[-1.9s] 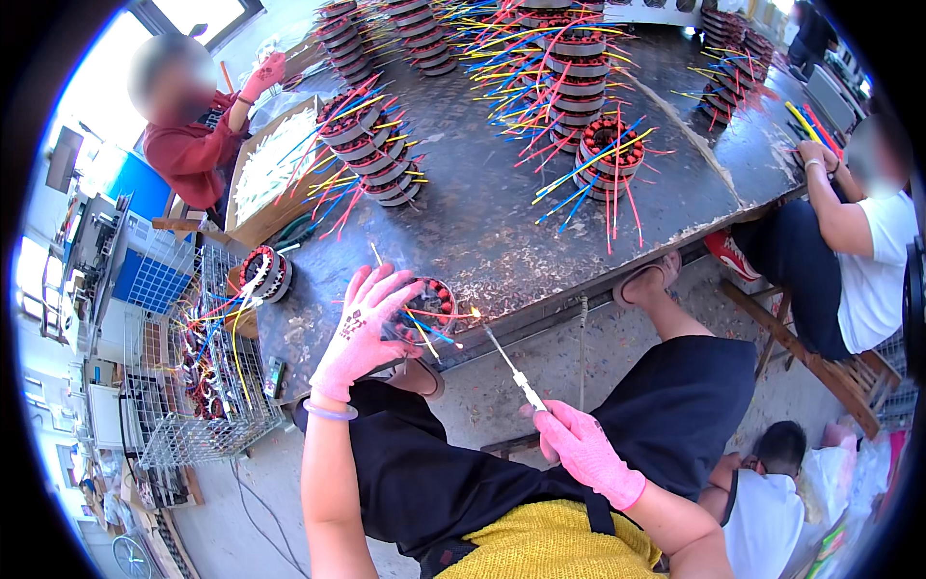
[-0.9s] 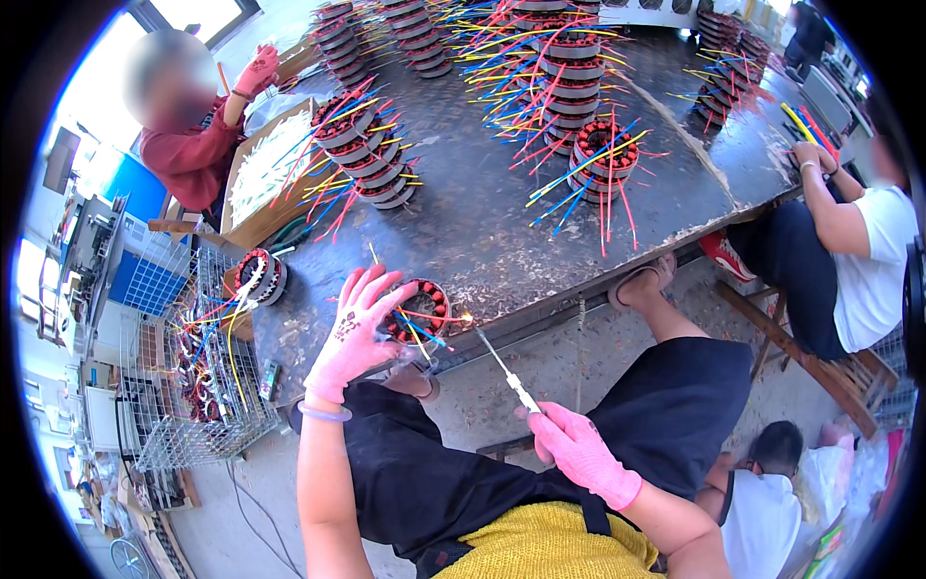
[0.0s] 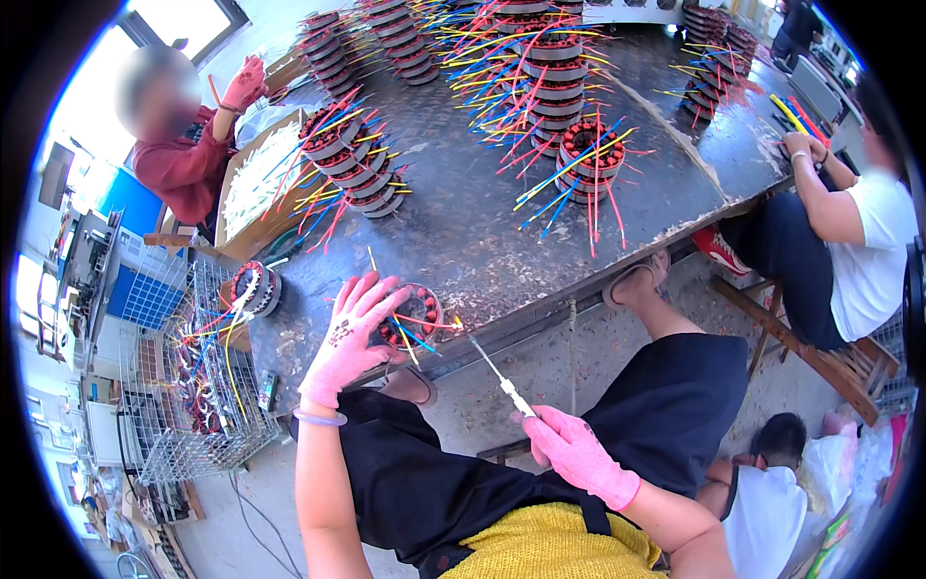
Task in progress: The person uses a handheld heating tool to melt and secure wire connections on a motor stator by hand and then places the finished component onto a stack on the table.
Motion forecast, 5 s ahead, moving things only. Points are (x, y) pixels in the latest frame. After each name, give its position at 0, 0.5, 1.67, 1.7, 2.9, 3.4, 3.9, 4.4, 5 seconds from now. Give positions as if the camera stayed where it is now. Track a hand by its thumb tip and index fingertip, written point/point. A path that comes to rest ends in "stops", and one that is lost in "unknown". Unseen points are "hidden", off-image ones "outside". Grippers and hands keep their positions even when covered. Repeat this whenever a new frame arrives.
white-handled gas torch: (512, 392) (511, 392) (510, 392) (510, 392) (510, 391) (514, 392) (560, 375) (599, 350) (602, 341)
motor stator with colored wires: (408, 320) hidden (408, 316) (408, 316) (409, 317) (408, 320) (397, 326) (391, 284) (395, 275)
right hand: (529, 421)/(517, 424) (527, 423)/(517, 425) (525, 419)/(508, 421) (525, 420)/(508, 421) (525, 422)/(517, 424) (529, 420)/(516, 422) (577, 408)/(553, 405) (610, 382)/(603, 405) (614, 376)/(609, 402)

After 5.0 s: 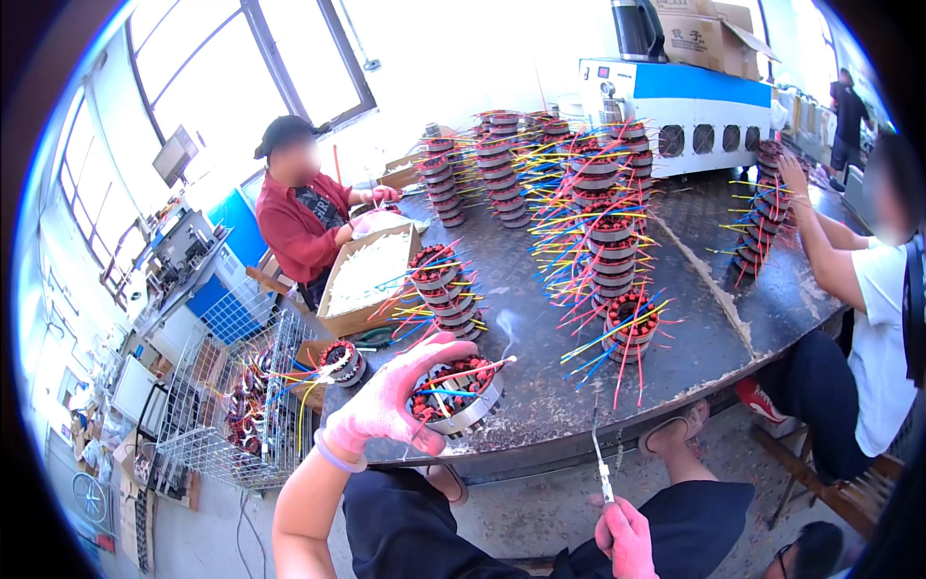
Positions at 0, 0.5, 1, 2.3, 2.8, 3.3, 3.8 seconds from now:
white-handled gas torch: (605, 475) (605, 477) (606, 479) (594, 483) (598, 472) (598, 474) (656, 469)
motor stator with colored wires: (457, 394) (455, 403) (450, 410) (419, 302) (427, 250) stops
left hand: (441, 461)/(470, 348) (441, 476)/(468, 360) (449, 469)/(472, 355) (425, 346)/(406, 272) (441, 274)/(423, 228) (420, 276)/(407, 225) (648, 348)/(615, 295)
right hand: (608, 503)/(600, 523) (610, 505)/(600, 524) (610, 509)/(594, 509) (597, 512)/(580, 506) (605, 501)/(598, 519) (602, 506)/(591, 520) (656, 503)/(635, 494)

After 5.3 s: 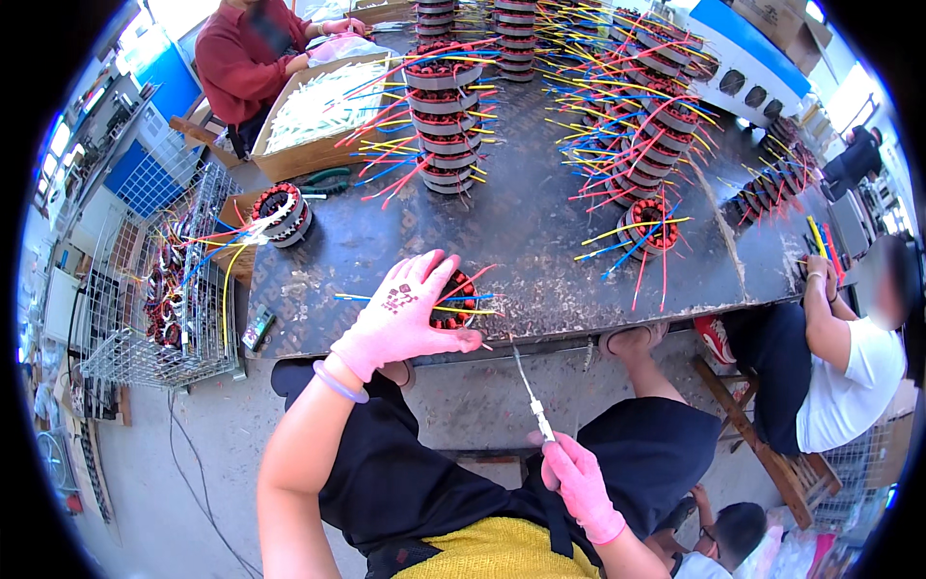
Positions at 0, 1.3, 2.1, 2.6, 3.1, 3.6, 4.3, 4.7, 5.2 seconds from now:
white-handled gas torch: (540, 413) (501, 416) (503, 414) (512, 418) stops
left hand: (467, 341)/(452, 257) (417, 335)/(435, 252) (406, 323)/(431, 246) (433, 334)/(444, 254) (437, 340)/(452, 259) unknown
right hand: (547, 446)/(528, 438) (509, 446)/(503, 460) (506, 444)/(501, 457) (519, 450)/(507, 450) stops

